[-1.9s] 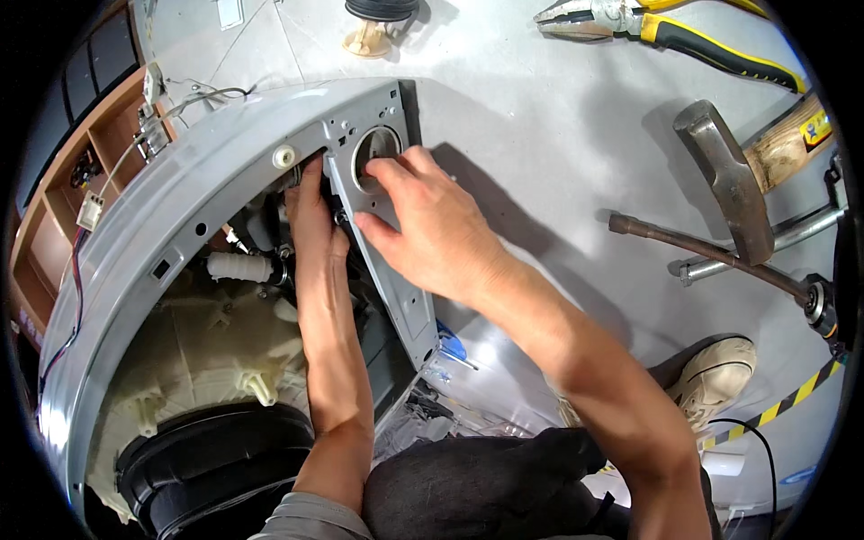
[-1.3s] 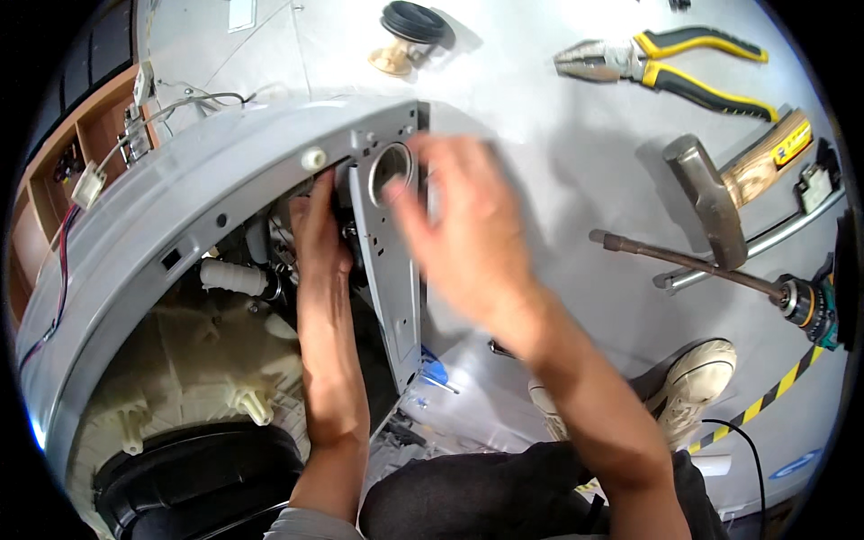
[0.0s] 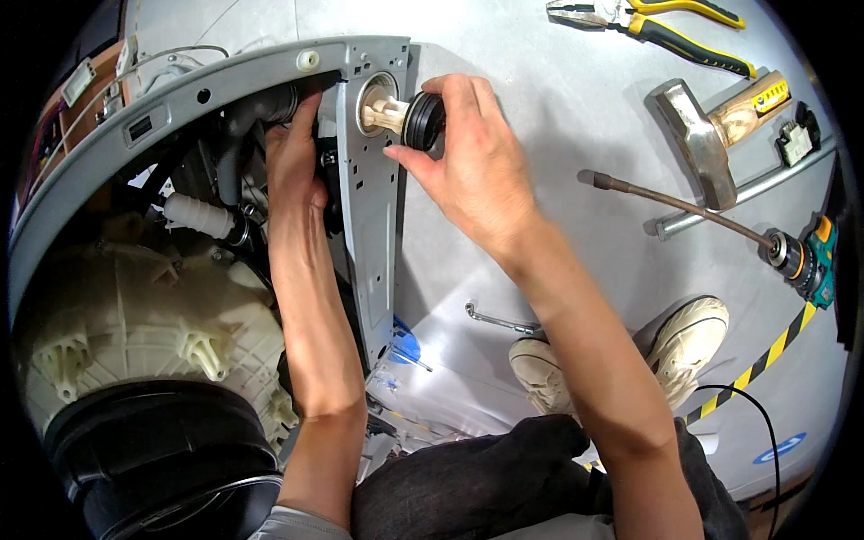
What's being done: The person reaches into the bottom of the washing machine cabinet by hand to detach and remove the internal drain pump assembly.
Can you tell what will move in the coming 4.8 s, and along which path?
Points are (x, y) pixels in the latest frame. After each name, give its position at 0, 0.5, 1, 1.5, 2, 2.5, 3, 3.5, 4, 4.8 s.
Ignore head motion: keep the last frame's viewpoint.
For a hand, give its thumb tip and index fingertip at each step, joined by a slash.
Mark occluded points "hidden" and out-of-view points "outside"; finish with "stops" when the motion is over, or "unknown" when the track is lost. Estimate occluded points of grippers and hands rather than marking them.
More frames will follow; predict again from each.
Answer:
drain filter with black cap: (409, 117) (399, 108) (384, 101) (379, 103) (380, 101) (378, 102) (377, 104) (380, 101) stops
drain pump housing: (281, 105) (284, 106) (284, 102) (286, 101) (285, 100) (289, 103) (293, 106) (298, 101) stops
right hand: (404, 148)/(436, 96) (382, 144)/(414, 86) (383, 125)/(407, 81) (400, 117)/(395, 100) (380, 96)/(383, 119) (390, 113)/(397, 112) (409, 114)/(415, 93) (399, 99)/(418, 93) (396, 106)/(410, 96) (390, 110)/(396, 95)

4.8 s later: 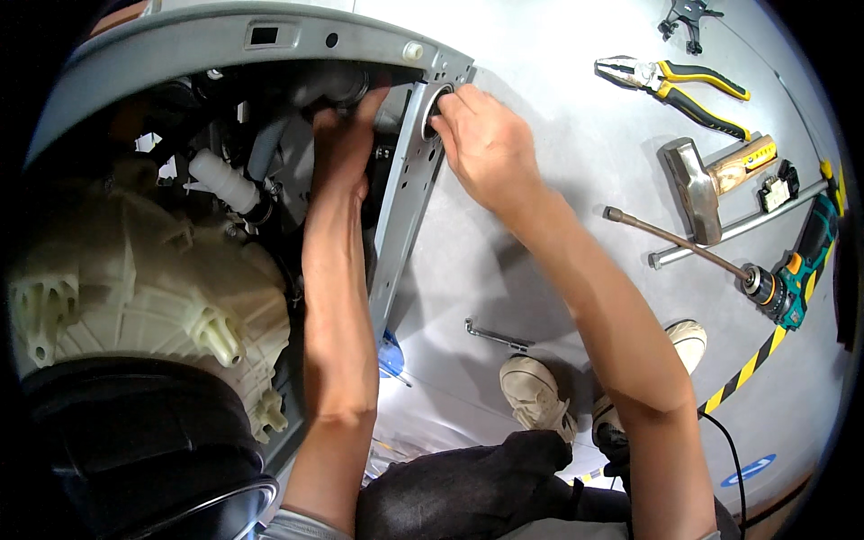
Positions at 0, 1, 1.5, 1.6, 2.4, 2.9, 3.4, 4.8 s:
drain pump housing: (346, 90) (340, 90) (361, 117) (361, 117) (368, 93) (367, 95) (371, 102) (354, 105)
left hand: (383, 87)/(363, 82) (380, 85)/(353, 82) (359, 217)/(322, 190) (373, 195)/(323, 168) (375, 82)/(342, 91) (373, 83)/(344, 97) (379, 92)/(344, 96) (363, 85)/(360, 88)
right hand: (437, 122)/(445, 111) (454, 118)/(464, 125) (521, 186)/(524, 185) (500, 181)/(505, 177) (512, 222)/(516, 221) (505, 221)/(511, 225) (478, 188)/(485, 190) (474, 208)/(473, 209)

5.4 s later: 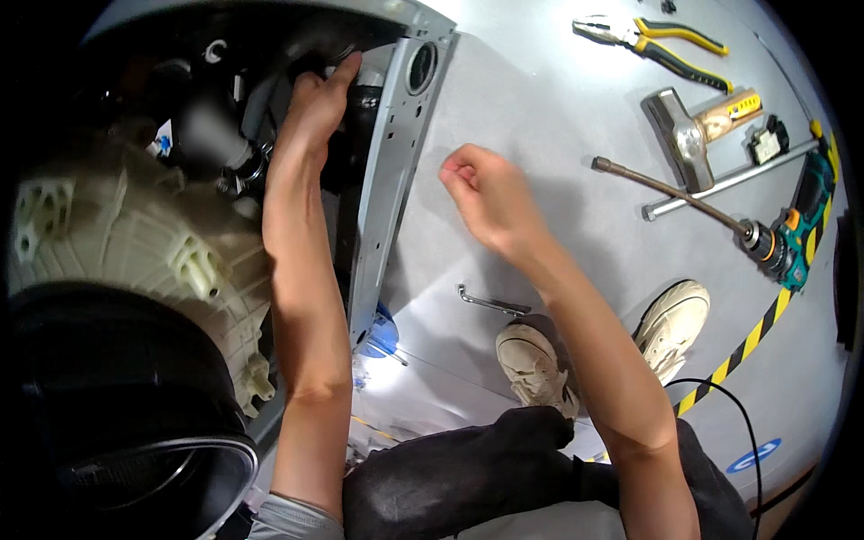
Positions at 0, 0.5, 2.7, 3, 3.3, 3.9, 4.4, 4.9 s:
drain pump housing: (354, 70) (361, 66) (361, 66) (361, 66) (361, 66) (371, 60) stops
left hand: (354, 56)/(327, 66) (362, 192)/(345, 199) (324, 157)/(344, 131) (348, 184)/(359, 180) (332, 140)/(326, 143) (370, 43)/(365, 67) (360, 49)/(350, 70) (359, 47)/(351, 71)
right hand: (451, 176)/(452, 175) (498, 179)/(504, 180) (411, 76)/(395, 50) (483, 61)/(483, 40) (482, 98)/(487, 86) (423, 75)/(432, 74) (419, 71)/(416, 75) (418, 73)/(424, 77)

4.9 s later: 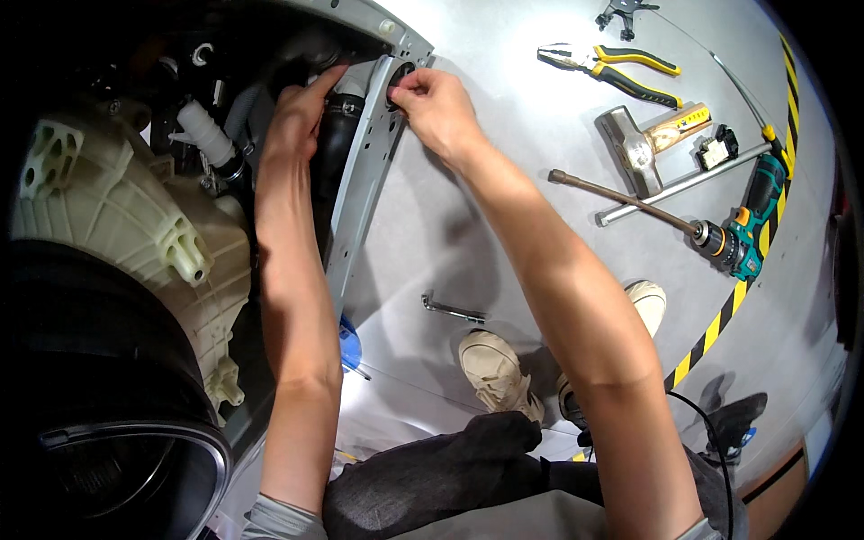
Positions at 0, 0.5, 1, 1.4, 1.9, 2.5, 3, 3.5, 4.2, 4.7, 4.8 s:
left hand: (342, 63)/(330, 86) (348, 71)/(337, 78) (352, 69)/(349, 73) (357, 79)/(346, 83) (360, 86)/(335, 64) (359, 74)/(349, 76) (359, 65)/(354, 84) (349, 72)/(332, 84) (354, 187)/(328, 159) (341, 188)/(322, 192) (340, 177)/(331, 181)
right hand: (394, 92)/(398, 96) (395, 93)/(403, 94) (399, 100)/(405, 95) (404, 96)/(411, 89) (408, 104)/(409, 94) (403, 106)/(409, 97) (446, 138)/(450, 136) (477, 198)/(480, 196) (477, 209)/(480, 207) (485, 212)/(488, 211) (485, 211)/(488, 210)

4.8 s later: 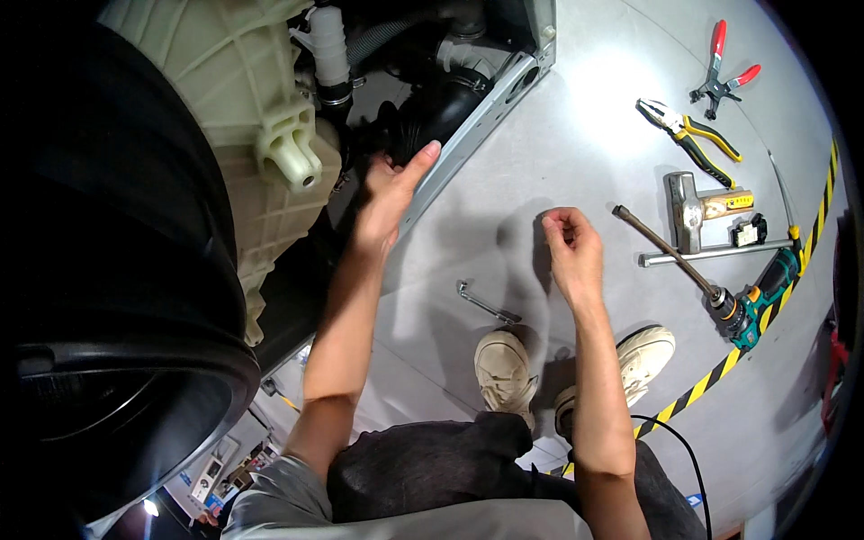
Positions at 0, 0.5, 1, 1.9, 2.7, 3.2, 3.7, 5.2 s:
black rubber bellows hose: (425, 119) (430, 119) (442, 103) (442, 102) (444, 99) (442, 101) (435, 94) (442, 98)
left hand: (435, 144)/(411, 145) (429, 172)/(399, 165) (486, 86)/(439, 88) (489, 83)/(450, 69) (477, 86)/(447, 66) (473, 107)/(452, 94) (474, 110)/(447, 88) (466, 118)/(448, 91)
right hand: (548, 221)/(549, 221) (552, 222)/(552, 222) (555, 152)/(558, 148) (627, 224)/(633, 215) (560, 190)/(562, 183) (508, 74)/(504, 63) (496, 77)/(495, 60) (498, 77)/(497, 76)

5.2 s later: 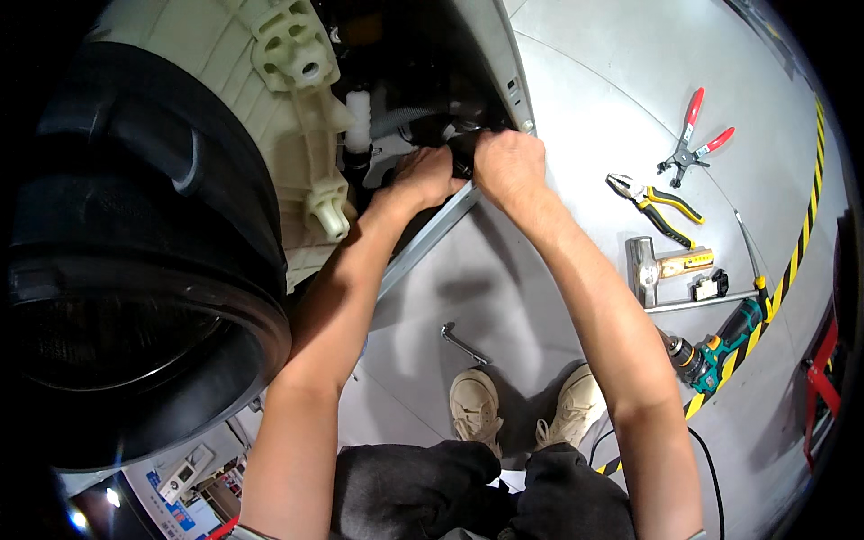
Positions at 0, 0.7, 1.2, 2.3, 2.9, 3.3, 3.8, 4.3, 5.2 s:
black rubber bellows hose: (443, 169) (444, 166) (445, 169) (451, 191) stops
left hand: (461, 184)/(449, 159) (464, 178)/(455, 166) (462, 181)/(449, 159) (473, 140)/(458, 151) (479, 143)/(458, 151) (472, 141)/(453, 157) (472, 140)/(454, 153) (473, 148)/(462, 159) (472, 153)/(459, 162)
right hand: (490, 153)/(490, 152) (489, 159)/(490, 159) (497, 157)/(496, 158) (542, 218)/(538, 211) (497, 163)/(496, 160) (492, 161)/(496, 160) (499, 161)/(504, 160) (505, 165)/(511, 162) (500, 169)/(506, 167)

